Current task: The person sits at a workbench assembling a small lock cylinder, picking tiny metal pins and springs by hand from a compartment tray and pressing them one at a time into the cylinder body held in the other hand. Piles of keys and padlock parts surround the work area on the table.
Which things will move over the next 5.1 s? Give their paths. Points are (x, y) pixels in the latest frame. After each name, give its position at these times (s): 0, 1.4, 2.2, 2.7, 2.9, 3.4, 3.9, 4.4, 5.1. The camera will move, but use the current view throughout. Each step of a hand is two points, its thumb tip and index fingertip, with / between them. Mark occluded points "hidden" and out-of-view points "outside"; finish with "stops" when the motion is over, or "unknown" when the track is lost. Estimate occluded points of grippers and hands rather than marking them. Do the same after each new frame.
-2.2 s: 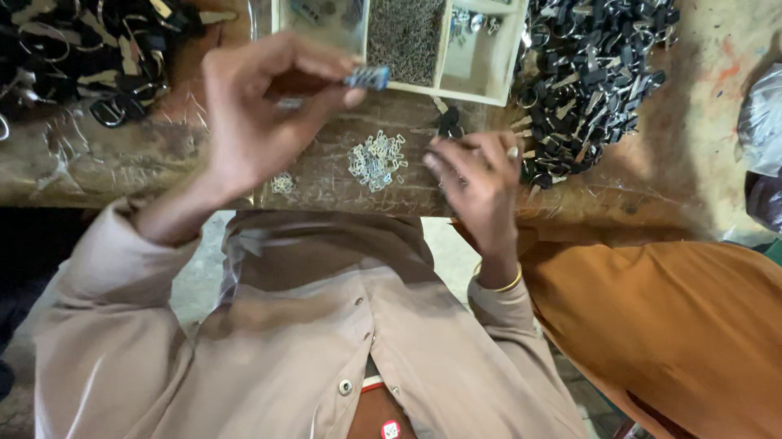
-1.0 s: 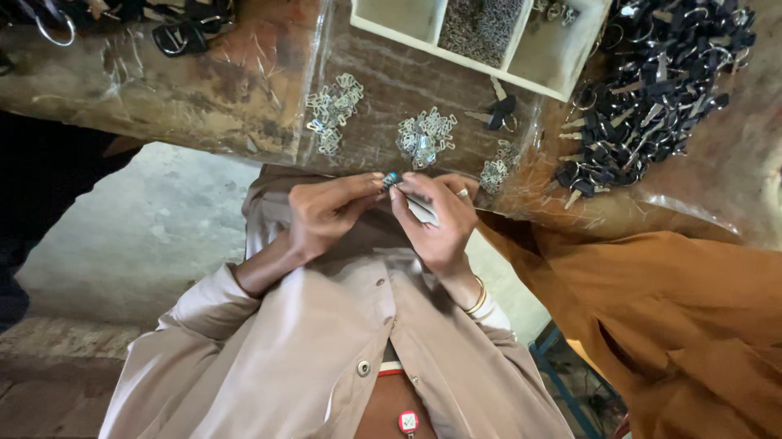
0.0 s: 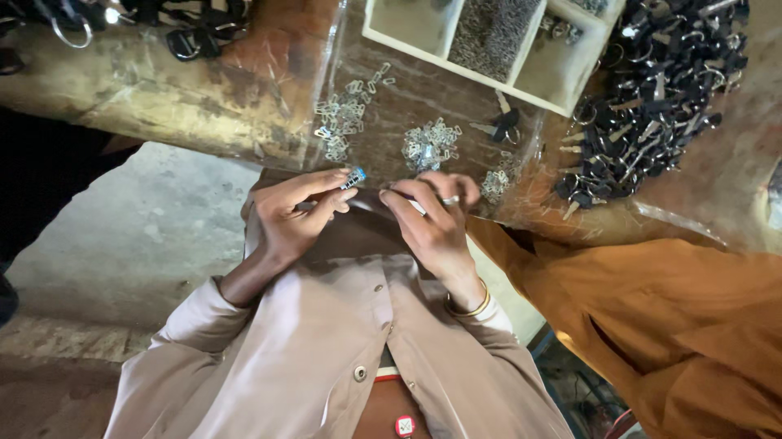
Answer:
blue-tipped lock cylinder: (353, 179) (348, 177) (388, 183) (403, 199) (403, 202) (391, 191) (391, 190) (395, 187) (383, 188)
left hand: (340, 191)/(341, 174) (339, 189)/(335, 173) (376, 197)/(377, 179) (387, 209)/(391, 199) (388, 210)/(392, 198) (376, 203)/(377, 189) (379, 201)/(377, 185) (380, 200)/(381, 185) (373, 199)/(371, 183)
right hand: (390, 202)/(384, 188) (372, 152)/(387, 129) (403, 197)/(410, 185) (412, 218)/(416, 204) (455, 212)/(469, 198) (439, 218)/(459, 197) (454, 222)/(455, 217) (404, 205)/(412, 196) (431, 222)/(436, 209)

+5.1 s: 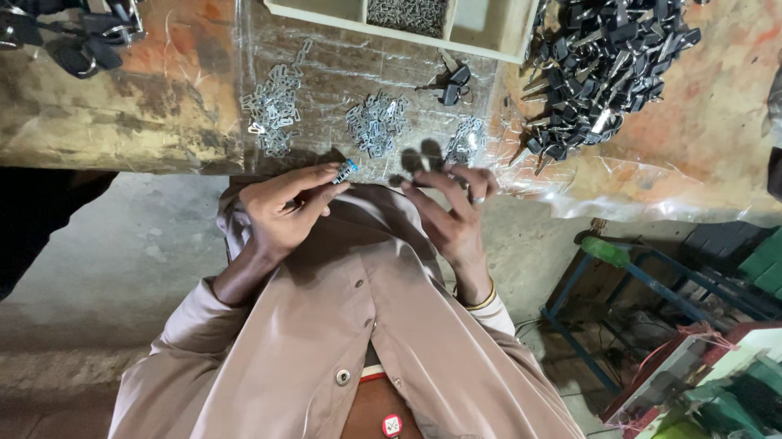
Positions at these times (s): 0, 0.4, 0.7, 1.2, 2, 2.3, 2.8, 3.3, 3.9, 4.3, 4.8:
blue-tipped lock cylinder: (345, 172) (346, 168) (352, 167) (357, 181) (353, 174) (353, 172) (360, 172) (369, 204) (356, 179) (343, 182) (420, 134)
black-headed keys on a ring: (453, 83) (453, 83) (453, 83) (453, 83) (453, 83) (453, 83) (453, 83) (453, 83) (417, 166) (400, 181) hidden
left hand: (337, 186)/(330, 170) (341, 183)/(333, 166) (337, 183)/(336, 164) (346, 193)/(342, 182) (344, 189)/(338, 172) (346, 186)/(339, 169) (343, 192)/(348, 176) (363, 210)/(366, 196) (345, 178)/(351, 166) (346, 186)/(344, 174) (361, 191)/(343, 162)
right hand: (405, 200)/(405, 185) (371, 188)/(369, 177) (356, 182)/(367, 162) (382, 192)/(380, 177) (403, 200)/(402, 189) (382, 193)/(385, 184) (365, 193)/(375, 170) (390, 175)/(396, 153) (414, 175)/(421, 155) (380, 192)/(386, 172) (465, 125)/(435, 113)

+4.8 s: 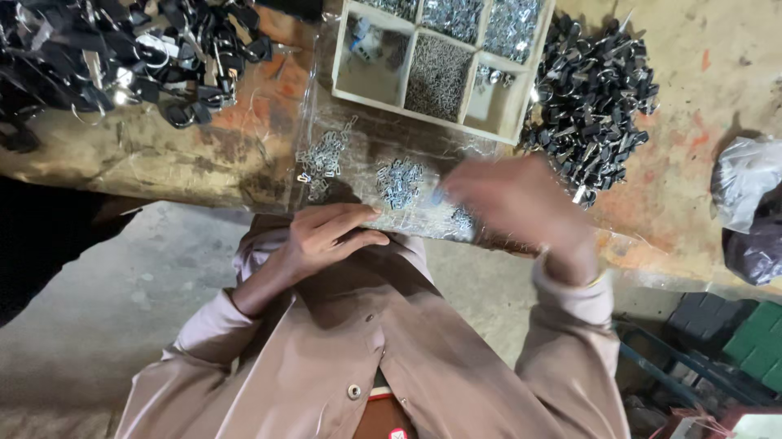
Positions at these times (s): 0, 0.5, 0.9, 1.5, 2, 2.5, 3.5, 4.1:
blue-tipped lock cylinder: (359, 39) (359, 39) (359, 39) (386, 51) (409, 62) (432, 85) (436, 72) (435, 74)
black-headed keys on a ring: hidden hidden hidden hidden (541, 128) (498, 167) (470, 143) (470, 143)
left hand: (383, 240)/(373, 214) (377, 233)/(372, 210) (362, 178)/(360, 164) (348, 57)/(362, 46) (395, 71)/(412, 53) (420, 85)/(427, 64) stops
right hand: (473, 192)/(451, 181) outside (559, 102)/(565, 90) (569, 146)/(575, 147) (526, 134)/(538, 124) (481, 164)/(496, 157) (459, 77)/(462, 64) (449, 82)/(450, 65)

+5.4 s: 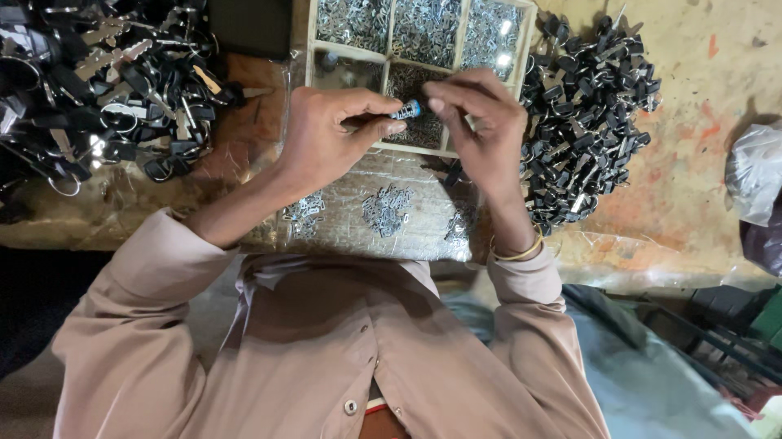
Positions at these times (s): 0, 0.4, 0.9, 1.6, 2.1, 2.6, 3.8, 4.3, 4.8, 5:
right hand: (427, 104)/(424, 87) (429, 101)/(438, 94) (414, 118)/(416, 105) (414, 124)/(411, 114) (431, 101)/(440, 96) (421, 113)/(421, 100) (427, 103)/(424, 90) (434, 98)/(438, 89) (429, 109)/(421, 101) (422, 112)/(416, 102)

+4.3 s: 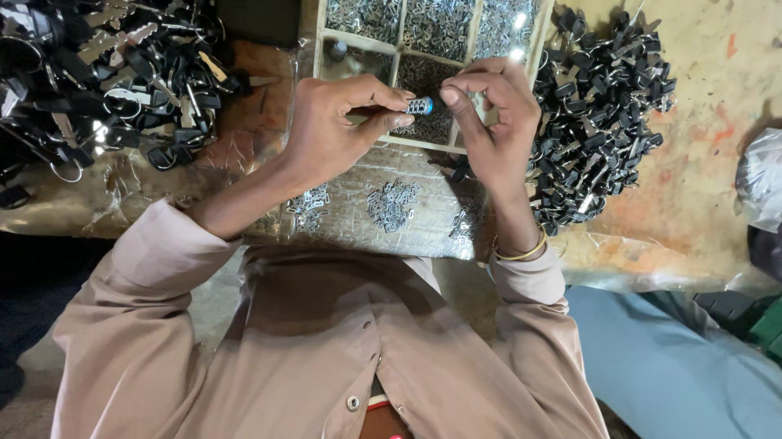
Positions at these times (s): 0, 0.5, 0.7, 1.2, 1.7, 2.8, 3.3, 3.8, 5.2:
blue-tipped lock cylinder: (418, 106) (419, 108) (418, 109) (415, 102) (375, 172) (360, 245) (367, 243) (323, 242) (361, 244)
left hand: (404, 116)/(402, 101) (405, 115)/(403, 103) (406, 116)/(404, 102) (405, 109)/(399, 99) (362, 182)/(352, 168) (353, 255)/(349, 240) (358, 255)/(355, 244) (319, 255)/(310, 241) (354, 255)/(349, 240)
right hand: (444, 91)/(448, 82) (438, 102)/(431, 94) (431, 105)/(425, 95) (474, 134)/(475, 124) (447, 234)/(464, 223) (409, 263)/(410, 256) (373, 254)/(378, 244) (342, 184)/(344, 151) (386, 253)/(396, 252)

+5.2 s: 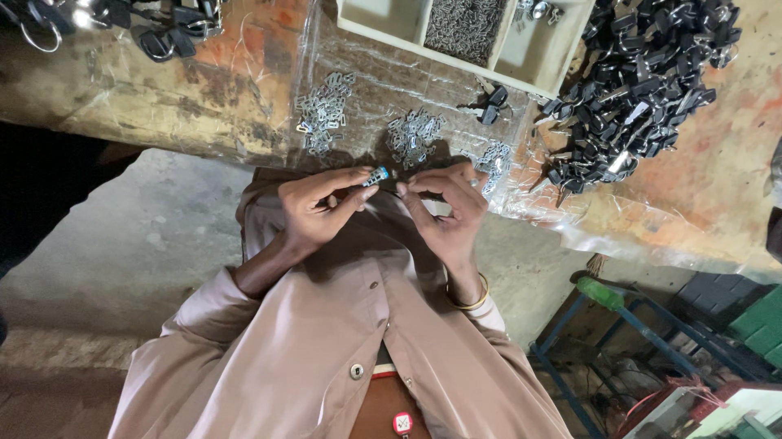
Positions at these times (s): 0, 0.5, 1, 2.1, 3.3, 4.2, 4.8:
blue-tipped lock cylinder: (375, 177) (347, 166) (347, 166) (382, 179) (380, 180) (379, 182) (373, 178)
left hand: (366, 189)/(363, 171) (342, 179)/(335, 163) (342, 180)/(335, 163) (372, 193)/(371, 175) (371, 193)/(368, 176) (369, 193)/(367, 177) (365, 192)/(362, 175)
right hand: (402, 189)/(415, 187) (352, 205)/(350, 194) (331, 164)/(334, 144) (402, 196)/(411, 189) (408, 199)/(415, 191) (420, 190)/(433, 165) (416, 207)/(439, 180)

